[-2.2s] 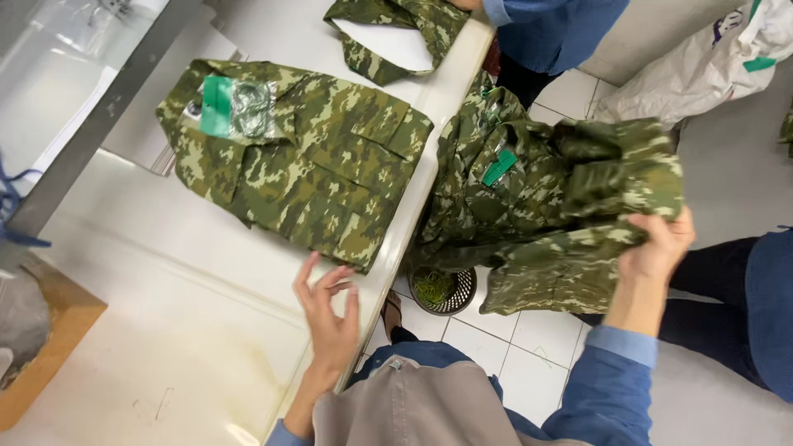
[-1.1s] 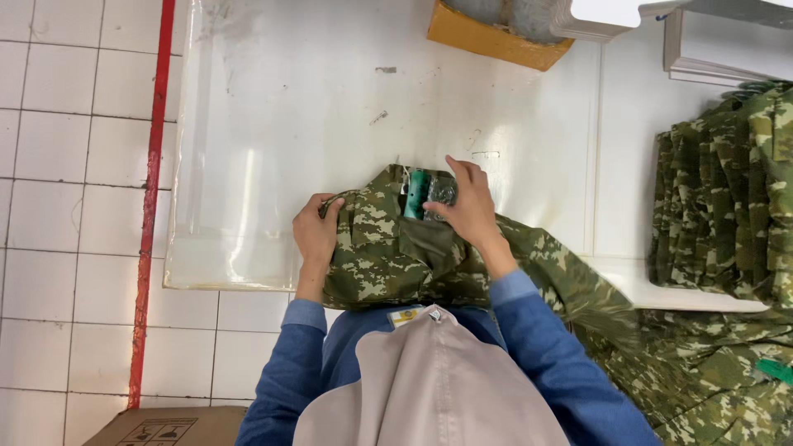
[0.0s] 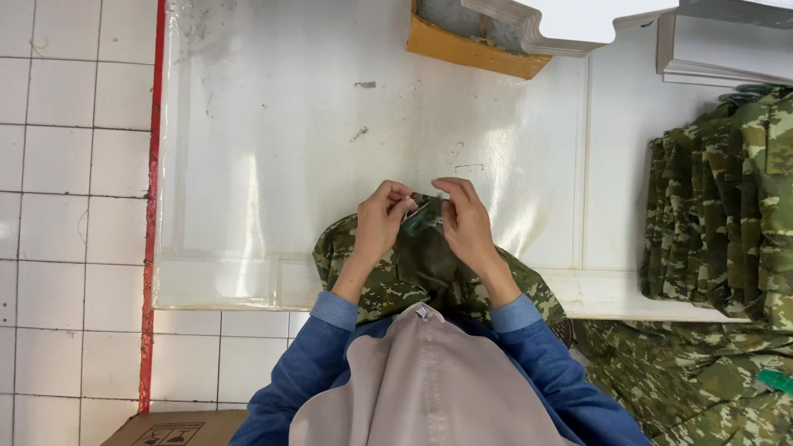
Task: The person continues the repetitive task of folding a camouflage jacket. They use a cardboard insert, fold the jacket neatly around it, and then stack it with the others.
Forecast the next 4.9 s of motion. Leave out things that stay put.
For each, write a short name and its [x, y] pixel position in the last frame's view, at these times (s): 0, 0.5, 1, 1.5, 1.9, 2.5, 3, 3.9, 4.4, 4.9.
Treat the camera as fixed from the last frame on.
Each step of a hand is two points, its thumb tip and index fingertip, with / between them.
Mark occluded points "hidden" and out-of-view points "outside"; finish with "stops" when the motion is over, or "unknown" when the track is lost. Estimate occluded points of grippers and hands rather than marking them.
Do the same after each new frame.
camouflage jacket: [428, 266] [448, 273] [450, 272] [429, 289] [459, 241] [437, 235] [439, 233] [435, 205] [420, 199] [404, 212]
left hand: [412, 207]/[411, 199] [397, 189]/[400, 207] [375, 226]/[361, 217] [346, 247]/[349, 245] [376, 70]/[352, 29] [430, 231]/[425, 201] [425, 221]/[419, 193] [368, 98]/[366, 89] [428, 262]/[408, 227] [374, 226]/[366, 192]
right hand: [448, 209]/[434, 189] [439, 183]/[445, 206] [629, 370]/[672, 382] [517, 319]/[526, 316] [669, 218]/[707, 214] [432, 246]/[439, 249] [484, 280]/[475, 286] [553, 249]/[545, 262] [490, 266]/[524, 270] [538, 287]/[542, 293]

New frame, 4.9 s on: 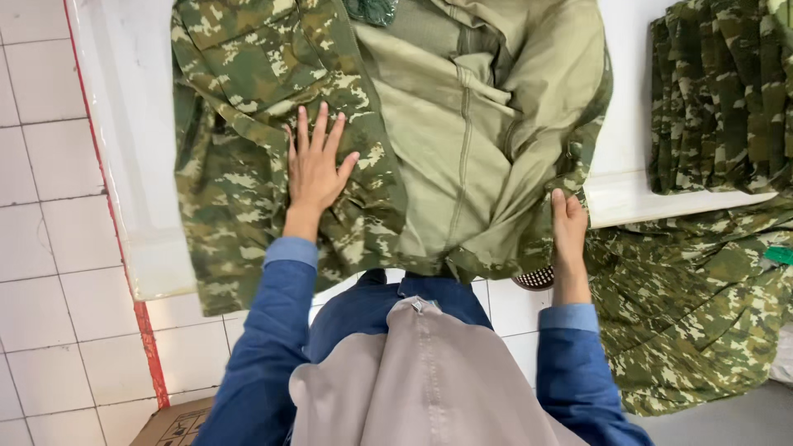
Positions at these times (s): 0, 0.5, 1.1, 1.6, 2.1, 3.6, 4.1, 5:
camouflage jacket: [390, 142] [381, 149] [370, 148] [355, 158] [343, 165] [326, 177] [324, 171] [337, 166]
left hand: [361, 162]/[344, 124] [489, 252]/[487, 236] [491, 193]/[496, 175] [424, 207]/[425, 207] [414, 218]/[416, 218] [366, 227]/[364, 224] [377, 222]/[373, 211] [420, 189]/[426, 185]
right hand: [545, 199]/[548, 206] [515, 231]/[507, 238] [498, 206]/[494, 204] [450, 189]/[439, 199] [426, 176]/[437, 210] [379, 208]/[384, 205] [385, 233]/[385, 218] [430, 205]/[430, 205]

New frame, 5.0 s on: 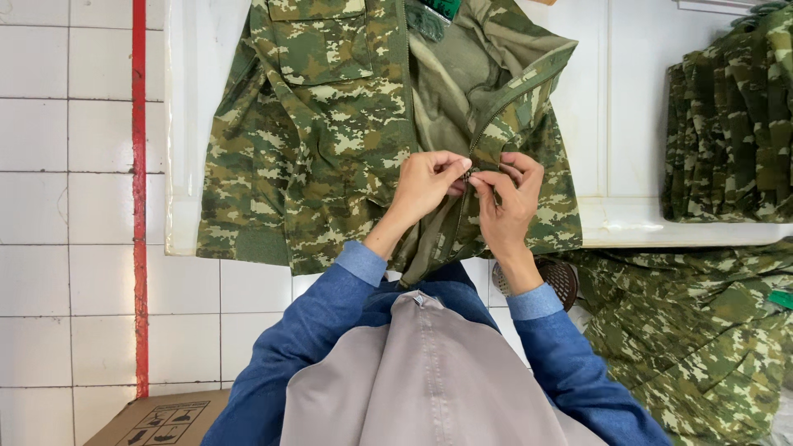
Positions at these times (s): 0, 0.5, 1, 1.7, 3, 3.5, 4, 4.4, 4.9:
left hand: [465, 167]/[469, 167] [467, 165]/[471, 169] [475, 138]/[473, 150] [467, 166]/[462, 156] [450, 185]/[445, 163] [437, 129]/[440, 127] [428, 207]/[436, 222] [420, 202]/[409, 215] [415, 206]/[396, 180]
right hand: [475, 179]/[475, 179] [473, 177]/[472, 179] [479, 154]/[478, 153] [470, 173]/[466, 167] [454, 186]/[454, 186] [412, 243]/[414, 242] [513, 251]/[510, 251] [474, 267]/[475, 262] [461, 267]/[462, 262]

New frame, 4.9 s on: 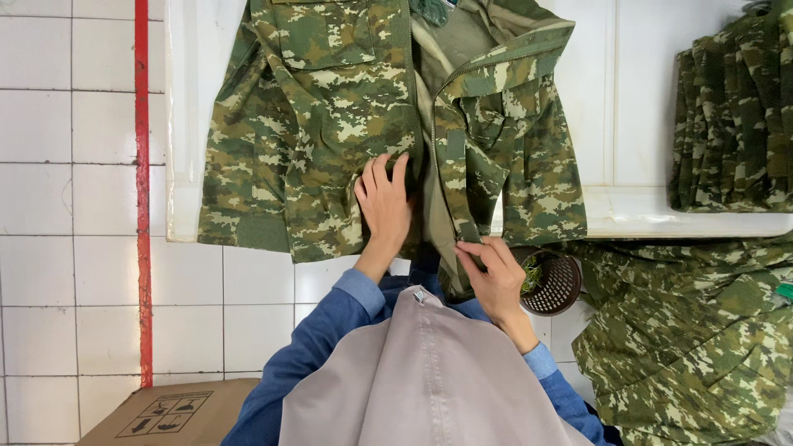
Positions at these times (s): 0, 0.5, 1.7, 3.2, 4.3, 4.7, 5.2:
camouflage jacket: [399, 134] [398, 138] [397, 140] [422, 146] [436, 134] [443, 121] [439, 121]
left hand: [414, 193]/[395, 165] [403, 205]/[405, 190] [417, 207]/[414, 213] [456, 281]/[448, 294] [398, 288]/[393, 255] [383, 269]/[382, 249] [381, 264]/[400, 240]
right hand: [460, 252]/[461, 247] [445, 244]/[446, 233] [429, 220]/[436, 219] [479, 77]/[486, 81] [400, 263]/[411, 244] [412, 193]/[424, 165] [405, 142]/[422, 99]

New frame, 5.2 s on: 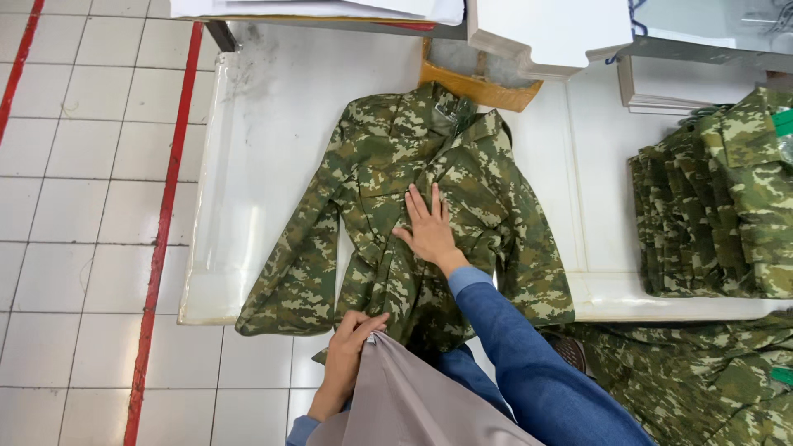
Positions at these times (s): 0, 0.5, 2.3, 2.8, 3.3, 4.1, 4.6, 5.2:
camouflage jacket: [424, 217] [425, 209] [452, 232] [438, 203] [422, 201] [447, 192] [443, 192] [434, 157]
left hand: [372, 344]/[389, 322] [384, 341]/[395, 334] [300, 79]/[305, 74] [339, 270]/[309, 288] [264, 278]/[263, 287] [378, 223]/[356, 196] [385, 148]/[375, 138] [371, 74]/[348, 53]
right hand: [397, 233]/[411, 198] [390, 336]/[394, 335] [417, 413]/[413, 375] [580, 272]/[565, 275] [614, 290]/[633, 304] [524, 209]/[546, 192] [545, 204]/[568, 192] [541, 198]/[559, 186]

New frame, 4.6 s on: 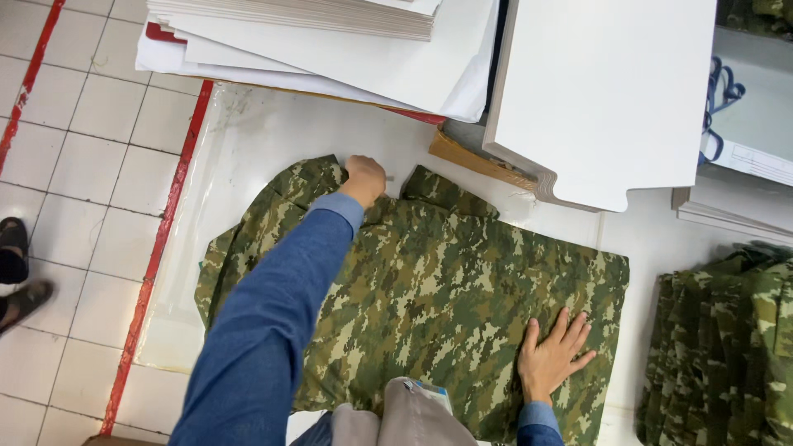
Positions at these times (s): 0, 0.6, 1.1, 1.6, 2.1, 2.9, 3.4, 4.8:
camouflage jacket: [415, 304] [397, 294] [389, 325] [362, 365] [362, 365] [362, 365] [362, 365] [386, 343]
white cardboard insert: [601, 93] [601, 93] [601, 93] [602, 81] [532, 233] [365, 311] [344, 287] [318, 284]
left hand: [378, 206]/[371, 189] [360, 150]/[337, 122] [318, 290]/[284, 257] [315, 306]/[298, 280] [305, 362]/[305, 339] [226, 306]/[199, 297] [203, 322]/[199, 302] [222, 336]/[216, 350]
right hand: [535, 327]/[567, 314] [532, 320]/[559, 305] [452, 325]/[468, 293] [574, 228]/[588, 193] [420, 340]/[416, 341] [418, 364]/[433, 351] [382, 353]/[396, 336] [346, 377]/[370, 335]

